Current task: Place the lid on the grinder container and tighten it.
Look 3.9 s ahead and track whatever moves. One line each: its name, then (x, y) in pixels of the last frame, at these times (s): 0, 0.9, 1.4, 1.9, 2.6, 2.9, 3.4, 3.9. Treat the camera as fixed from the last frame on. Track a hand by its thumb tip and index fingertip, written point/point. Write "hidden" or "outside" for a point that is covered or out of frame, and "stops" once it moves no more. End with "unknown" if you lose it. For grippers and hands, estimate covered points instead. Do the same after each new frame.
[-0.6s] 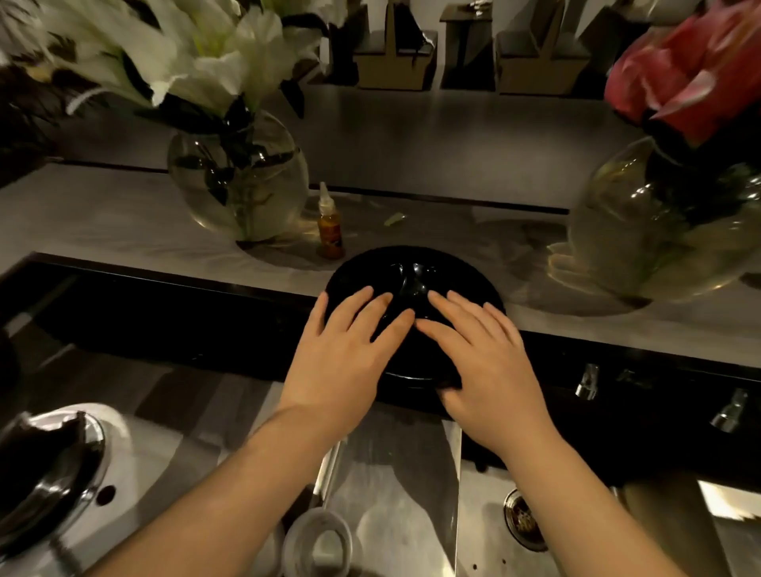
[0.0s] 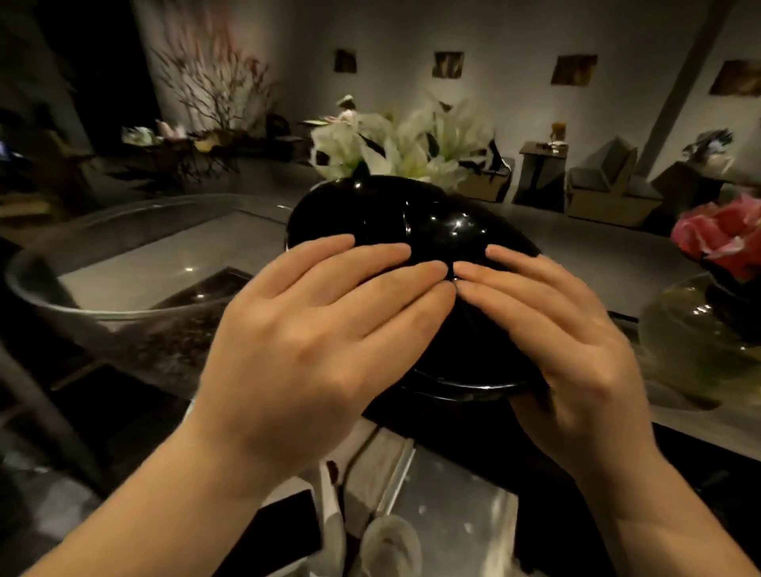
round black grinder lid: (422, 285) (131, 232) (145, 237) (143, 237) (141, 236) (142, 236) (123, 235) (123, 234)
left hand: (406, 303)/(435, 293) (55, 265)/(121, 197) (105, 293)/(134, 221) (99, 292)/(134, 236) (85, 265)/(128, 226) outside/(52, 182) outside/(81, 227) (1, 240)/(82, 233)
right hand: (486, 325)/(469, 281) (192, 260)/(187, 208) (201, 282)/(190, 220) (191, 279)/(178, 218) (184, 287)/(178, 221) (89, 305)/(140, 234) (67, 290)/(122, 223) (81, 294)/(107, 204)

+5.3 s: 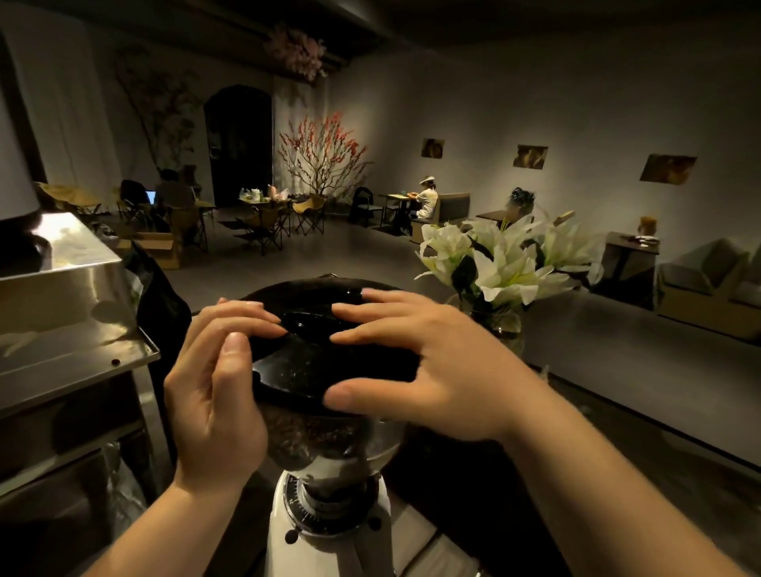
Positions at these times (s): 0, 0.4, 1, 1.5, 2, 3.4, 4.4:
round black grinder lid: (327, 341) (334, 342) (324, 342) (327, 345) (330, 344) (341, 352) (337, 352)
left hand: (230, 334)/(277, 332) (231, 338)/(275, 330) (235, 337)/(278, 333) (234, 338)/(276, 333) (233, 340)/(273, 332) (289, 391)/(282, 342) (292, 380)/(279, 350)
right hand: (322, 402)/(315, 326) (260, 413)/(301, 318) (328, 408)/(316, 330) (350, 409)/(331, 332) (321, 413)/(314, 339) (369, 504)/(402, 501) (370, 468)/(379, 467)

